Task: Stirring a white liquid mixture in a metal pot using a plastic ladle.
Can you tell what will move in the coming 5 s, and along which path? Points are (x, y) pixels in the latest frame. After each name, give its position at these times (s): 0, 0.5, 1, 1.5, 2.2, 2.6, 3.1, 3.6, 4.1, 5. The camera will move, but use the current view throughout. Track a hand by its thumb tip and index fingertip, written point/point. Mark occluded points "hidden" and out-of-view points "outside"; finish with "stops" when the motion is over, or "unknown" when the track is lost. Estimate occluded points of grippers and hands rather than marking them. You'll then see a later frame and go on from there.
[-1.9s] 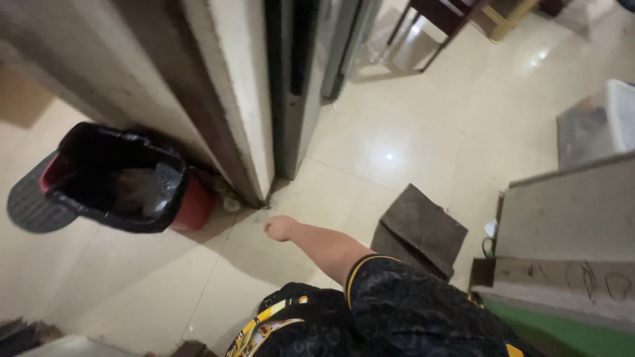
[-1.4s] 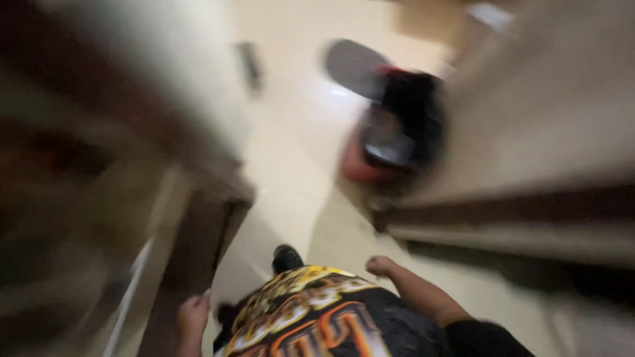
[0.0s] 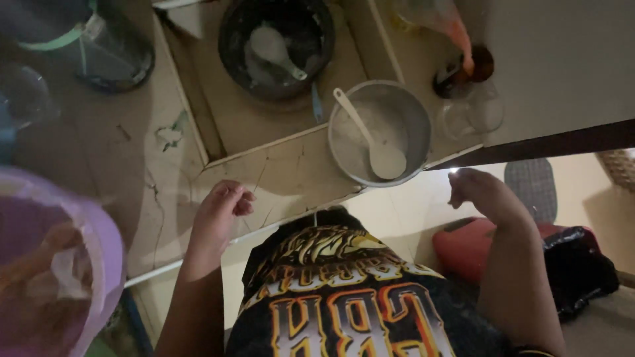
white plastic ladle: (371, 141) (371, 141) (371, 141) (392, 148) (440, 136) (434, 126) (430, 125) (425, 128) (417, 131) (386, 144)
left hand: (236, 191)/(241, 192) (267, 178)/(273, 180) (231, 218)/(215, 205) (235, 216)/(221, 205) (235, 216)/(223, 203) (235, 214)/(226, 204) (237, 215)/(229, 204) (237, 212)/(231, 204) stops
right hand: (452, 178)/(448, 189) (442, 120)/(440, 121) (371, 91)/(369, 83) (354, 118)/(357, 107) (486, 134)/(486, 135) (462, 139)/(465, 138) (451, 135)/(455, 136) (447, 138)/(448, 138) (445, 135)/(447, 131) (409, 154)/(410, 152)

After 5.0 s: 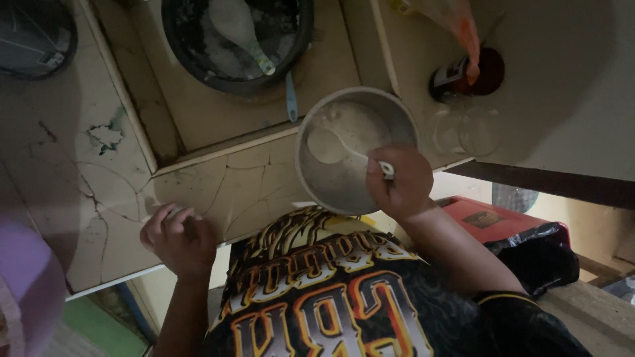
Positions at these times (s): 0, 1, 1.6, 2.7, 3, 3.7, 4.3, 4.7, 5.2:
white plastic ladle: (348, 152) (342, 153) (384, 152) (405, 136) (387, 137) (346, 158) (411, 138) (395, 134) (348, 160)
right hand: (375, 160)/(376, 157) (364, 164)/(366, 159) (439, 149)/(443, 145) (445, 139)/(449, 134) (421, 141)/(424, 136) (380, 155)/(384, 151) (460, 136)/(463, 131) (429, 137)/(433, 134) (376, 170)/(376, 167)

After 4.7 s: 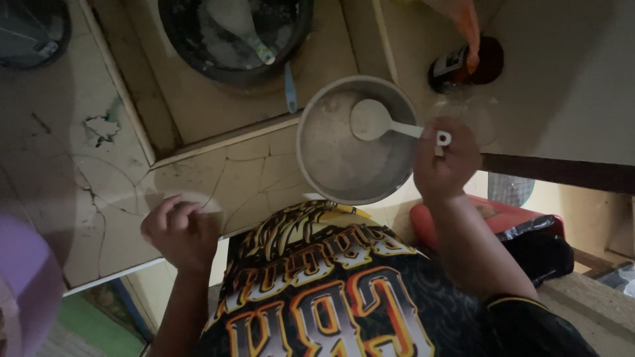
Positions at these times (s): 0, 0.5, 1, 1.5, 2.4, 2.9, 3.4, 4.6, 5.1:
white plastic ladle: (396, 126) (347, 153) (383, 133) (401, 116) (348, 132) (350, 125) (392, 117) (371, 119) (374, 122)
left hand: (195, 210)/(195, 209) (196, 212)/(192, 210) (196, 212)/(194, 209) (196, 211)/(197, 209) (196, 212)/(195, 210) (194, 212)/(189, 208) (154, 200)/(130, 198) (156, 208)/(130, 199) (159, 210)/(137, 198)
right hand: (431, 129)/(434, 126) (377, 163)/(377, 159) (435, 127)/(438, 125) (444, 113)/(448, 108) (379, 136)/(381, 131) (393, 158)/(393, 156) (444, 148)/(443, 143) (405, 138)/(415, 123) (395, 139)/(408, 115)

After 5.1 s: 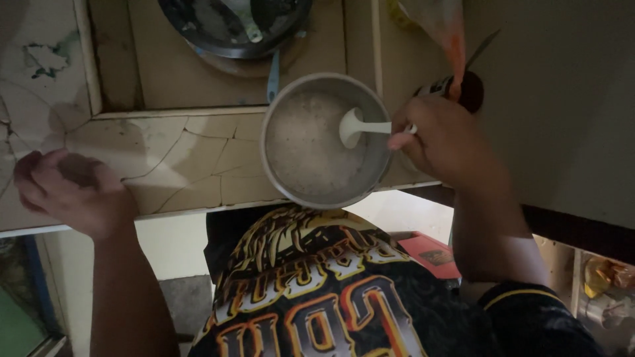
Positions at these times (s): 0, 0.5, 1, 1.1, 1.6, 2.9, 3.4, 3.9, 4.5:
white plastic ladle: (369, 127) (363, 123) (377, 136) (377, 137) (394, 129) (357, 110) (366, 127) (369, 121) (382, 107)
left hand: (97, 177)/(70, 157) (93, 177)/(69, 158) (92, 176)/(74, 159) (92, 175)/(73, 157) (92, 175)/(74, 158) (93, 176)/(80, 162) (91, 174)/(79, 160) (96, 175)/(77, 155) (95, 175)/(82, 162)
right hand: (388, 148)/(402, 127) (390, 132)/(400, 123) (402, 139)/(412, 129) (401, 142)/(413, 130) (428, 138)/(441, 123) (384, 117)/(395, 109) (376, 118)/(387, 107) (390, 67)/(405, 69) (430, 49)/(431, 48)

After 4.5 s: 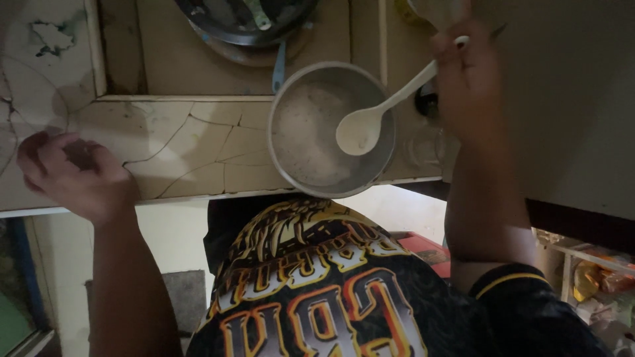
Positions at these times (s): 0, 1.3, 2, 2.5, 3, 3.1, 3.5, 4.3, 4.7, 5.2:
white plastic ladle: (389, 103) (438, 16) (387, 126) (395, 134) (383, 130) (382, 129) (367, 120) (344, 92) (341, 91) (348, 96)
right hand: (440, 45)/(440, 45) (519, 54)/(510, 52) (435, 101)/(438, 103) (414, 106)/(429, 109) (401, 98)/(421, 100) (398, 96)/(417, 98) (382, 89)/(401, 92) (379, 66)/(384, 63) (375, 68)/(381, 65) (398, 80)/(397, 78)

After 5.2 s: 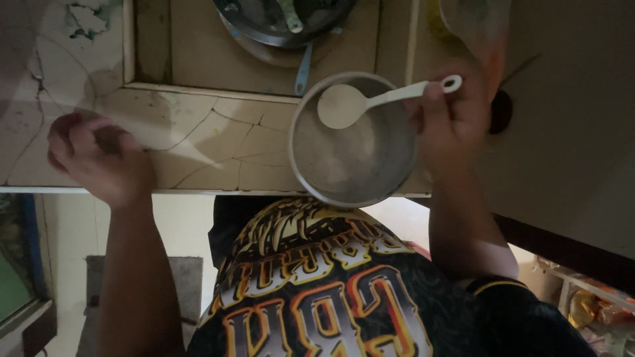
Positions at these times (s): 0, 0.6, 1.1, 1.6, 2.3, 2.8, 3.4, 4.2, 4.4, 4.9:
white plastic ladle: (380, 99) (499, 33) (411, 23) (373, 23) (383, 120) (363, 129) (335, 153) (352, 167) (351, 171) (347, 179)
left hand: (119, 141)/(109, 129) (118, 142)/(111, 128) (121, 137)/(108, 119) (419, 155)/(443, 137) (130, 139)/(96, 124) (133, 146)/(106, 129) (140, 149)/(122, 132) (141, 152)/(128, 137) (140, 151)/(128, 138) (139, 155)/(130, 144)
right hand: (434, 88)/(433, 87) (452, 64)/(450, 58) (430, 37)/(428, 28) (414, 30)/(423, 7) (429, 122)/(429, 120) (382, 134)/(388, 125) (354, 168)/(357, 157) (394, 187)/(389, 179) (385, 197)/(387, 187) (370, 224)/(374, 208)

